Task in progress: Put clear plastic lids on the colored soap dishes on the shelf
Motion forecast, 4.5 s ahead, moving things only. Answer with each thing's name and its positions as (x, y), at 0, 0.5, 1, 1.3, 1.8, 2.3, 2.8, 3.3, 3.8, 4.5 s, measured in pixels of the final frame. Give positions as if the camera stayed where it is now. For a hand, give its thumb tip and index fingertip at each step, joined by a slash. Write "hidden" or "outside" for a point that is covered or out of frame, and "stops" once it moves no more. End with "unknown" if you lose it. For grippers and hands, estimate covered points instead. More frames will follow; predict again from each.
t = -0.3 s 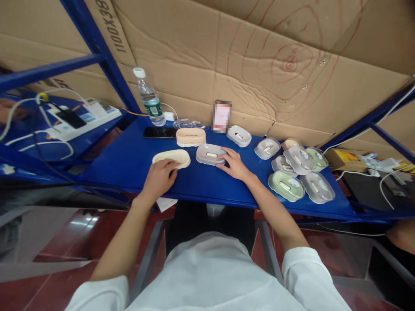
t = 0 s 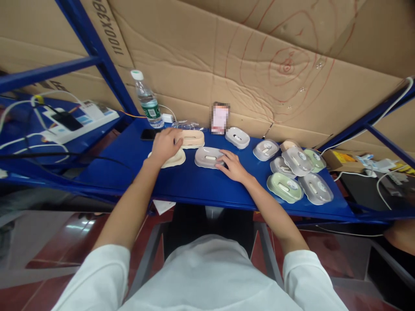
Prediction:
clear plastic lid: (184, 125) (180, 122) (213, 154) stops
left hand: (181, 139)/(182, 132) (186, 127)/(187, 120) (210, 158)/(213, 153) (209, 161)/(211, 153) (209, 162)/(210, 152) stops
right hand: (216, 166)/(216, 162) (216, 166)/(215, 162) (217, 168)/(216, 150) stops

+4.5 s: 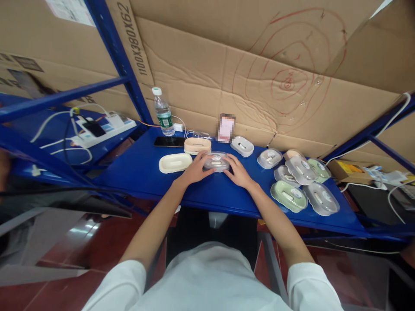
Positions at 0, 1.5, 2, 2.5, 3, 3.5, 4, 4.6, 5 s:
gray soap dish: (216, 163) (220, 166) (221, 163) (220, 166) (220, 167) (212, 176) (244, 175) (256, 166) (256, 166)
clear plastic lid: (216, 160) (220, 163) (221, 160) (220, 164) (220, 165) (212, 174) (244, 173) (257, 164) (257, 164)
clear plastic lid: (200, 136) (200, 136) (202, 135) (221, 155) (228, 154) (219, 159) stops
gray slotted soap dish insert: (242, 146) (242, 146) (242, 146) (242, 146) (242, 146) (242, 146) (242, 146) (241, 144) (229, 154)
left hand: (215, 170)/(213, 157) (216, 165)/(216, 155) (211, 139)/(208, 133) (216, 166)/(219, 153) (220, 178)/(222, 159) (210, 187)/(212, 170) (221, 189)/(220, 171) (212, 195)/(214, 186) (211, 194)/(211, 180)
right hand: (223, 170)/(221, 158) (222, 173)/(224, 155) (232, 160)/(230, 156) (223, 168)/(231, 147) (233, 159)/(236, 150) (228, 165)/(224, 156) (252, 180)/(245, 168) (239, 152)/(241, 147) (234, 162)/(232, 160)

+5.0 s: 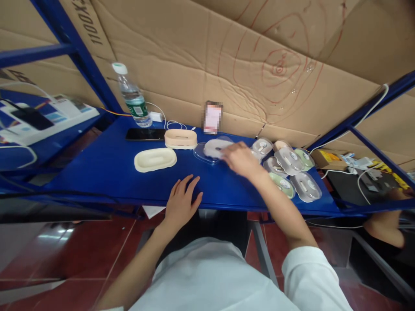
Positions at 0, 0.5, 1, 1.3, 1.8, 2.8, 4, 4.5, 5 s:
cream soap dish base: (156, 160) (156, 160) (156, 160) (156, 159) (168, 179) (193, 178) hidden hidden hidden
clear plastic lid: (205, 153) (208, 152) (212, 152) (213, 151) (213, 151) (208, 151) (209, 155) (214, 152) (188, 161)
gray slotted soap dish insert: (218, 149) (185, 181) (186, 181) (192, 176) (198, 165) (194, 173) (209, 158) (213, 156) (188, 164)
left hand: (199, 193)/(199, 178) (181, 195)/(182, 187) (180, 196)/(182, 186) (166, 170)/(169, 162) (166, 190)/(166, 179) (190, 182)/(179, 159) (205, 167)/(199, 155) (209, 163)/(205, 151) (177, 173)/(175, 157)
right hand: (223, 157)/(221, 154) (204, 163)/(201, 153) (201, 168)/(197, 159) (197, 173)/(193, 170) (196, 173)/(189, 168) (211, 158)/(208, 149) (217, 156)/(207, 149) (224, 152)/(215, 144) (229, 140)/(236, 134)

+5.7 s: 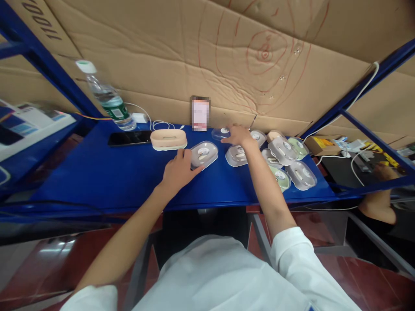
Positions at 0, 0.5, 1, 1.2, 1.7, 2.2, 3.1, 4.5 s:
clear plastic lid: (203, 153) (226, 135) stops
gray slotted soap dish insert: (203, 155) (226, 137) stops
clear plastic lid: (222, 133) (216, 137) (201, 146) (201, 146) (201, 146) (201, 146) (182, 170) (178, 161)
peach slotted soap dish insert: (169, 137) (168, 137) (152, 151) (139, 163) (143, 169) (186, 158) (185, 163) (183, 159)
cream soap dish base: (169, 147) (175, 145) (182, 171) (186, 163) (189, 161) (188, 166) (186, 172) (185, 166)
left hand: (202, 164)/(191, 154) (177, 148)/(177, 136) (157, 161)/(156, 155) (143, 175)/(146, 167) (146, 182)/(145, 177) (184, 171)/(188, 164) (182, 175)/(172, 155) (181, 171)/(169, 156)
right hand: (220, 142)/(225, 129) (233, 141)/(240, 132) (190, 170)/(185, 162) (187, 174)/(185, 170) (191, 172)/(187, 168) (194, 172)/(186, 161) (192, 168)/(184, 158) (204, 152)/(199, 144)

